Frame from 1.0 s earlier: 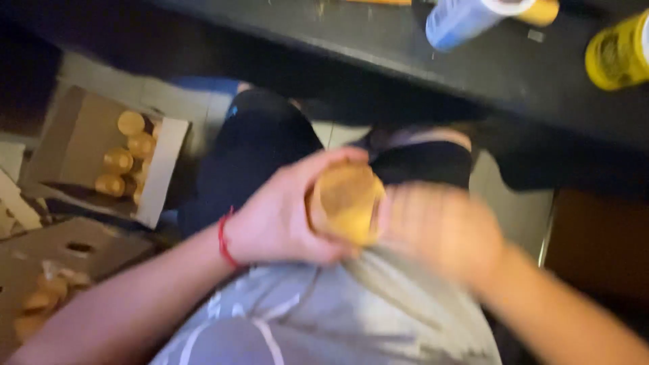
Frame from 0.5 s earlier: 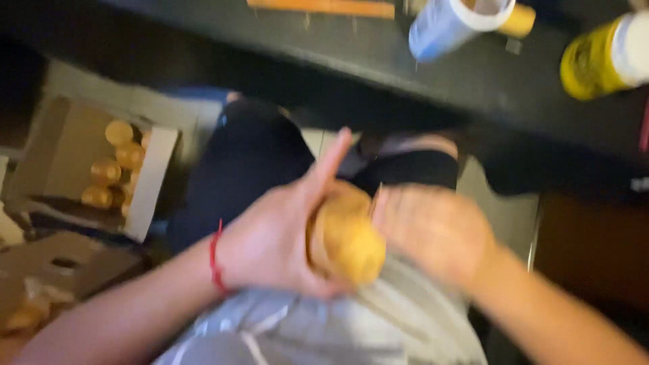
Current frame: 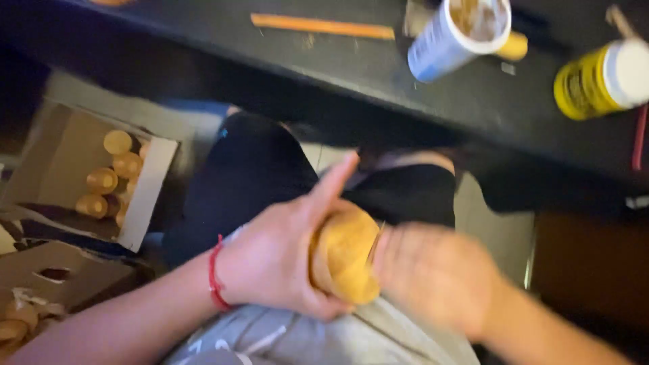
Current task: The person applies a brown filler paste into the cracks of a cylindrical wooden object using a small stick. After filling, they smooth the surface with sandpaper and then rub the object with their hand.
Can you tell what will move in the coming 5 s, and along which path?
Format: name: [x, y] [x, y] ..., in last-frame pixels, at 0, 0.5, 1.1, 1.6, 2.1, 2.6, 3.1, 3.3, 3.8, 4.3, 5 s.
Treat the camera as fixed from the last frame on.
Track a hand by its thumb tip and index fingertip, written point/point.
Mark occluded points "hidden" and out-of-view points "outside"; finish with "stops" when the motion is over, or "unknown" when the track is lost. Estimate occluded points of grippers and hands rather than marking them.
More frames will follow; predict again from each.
cylindrical wooden object: [345, 255] [344, 257] [347, 239] [341, 235] [353, 246] [352, 242] [363, 249] [359, 250] [359, 208] [353, 243] [342, 237]
small folded piece of sandpaper: [376, 241] hidden hidden hidden hidden hidden [377, 272] [369, 265] [371, 251] [374, 233] [356, 292]
left hand: [341, 301]/[352, 147] [340, 304]/[353, 151] [343, 292]/[359, 145] [346, 295]/[362, 145] [353, 293]/[366, 141] [355, 293]/[371, 147] [358, 298]/[382, 152] [359, 300]/[378, 152] [359, 288]/[377, 151] [354, 304]/[369, 151] [345, 279]/[331, 124]
right hand: [398, 265]/[379, 242] [396, 264]/[377, 236] [386, 268]/[367, 246] [381, 286]/[364, 259] [379, 243]/[366, 219] [386, 277]/[367, 258] [388, 282]/[376, 269] [377, 255]/[384, 264] [355, 285]/[348, 262] [395, 252]/[380, 240] [373, 276]/[369, 238]

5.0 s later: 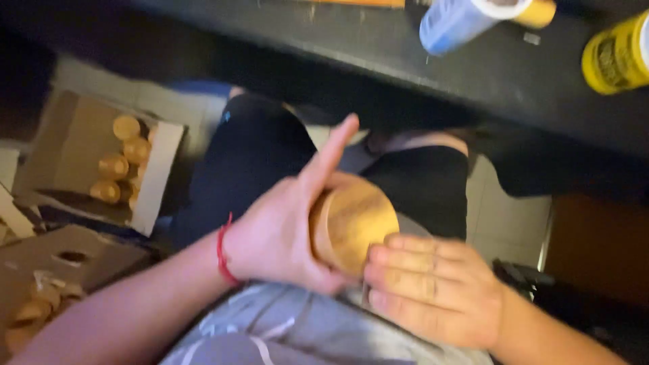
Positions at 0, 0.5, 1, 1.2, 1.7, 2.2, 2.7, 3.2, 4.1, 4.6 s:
cylindrical wooden object: [355, 225] [360, 212] [337, 223] [356, 215] [354, 228] [353, 247] [354, 236] [357, 241] [313, 195] [340, 203]
small folded piece of sandpaper: [369, 279] [390, 182] [374, 227] [366, 249] [390, 212] hidden hidden hidden [517, 115] [519, 49]
left hand: [358, 267]/[343, 106] [360, 268]/[352, 112] [364, 273]/[366, 121] [360, 272]/[363, 118] [359, 279]/[363, 113] [356, 296]/[363, 133] [357, 285]/[365, 119] [357, 288]/[367, 127] [315, 268]/[325, 121] [345, 288]/[319, 85]
right hand: [387, 263]/[383, 224] [401, 255]/[383, 236] [367, 266]/[353, 244] [380, 282]/[370, 264] [404, 251]/[385, 235] [407, 269]/[381, 253] [398, 262]/[377, 243] [403, 264]/[378, 246] [525, 126]/[513, 121] [515, 169]/[495, 107]

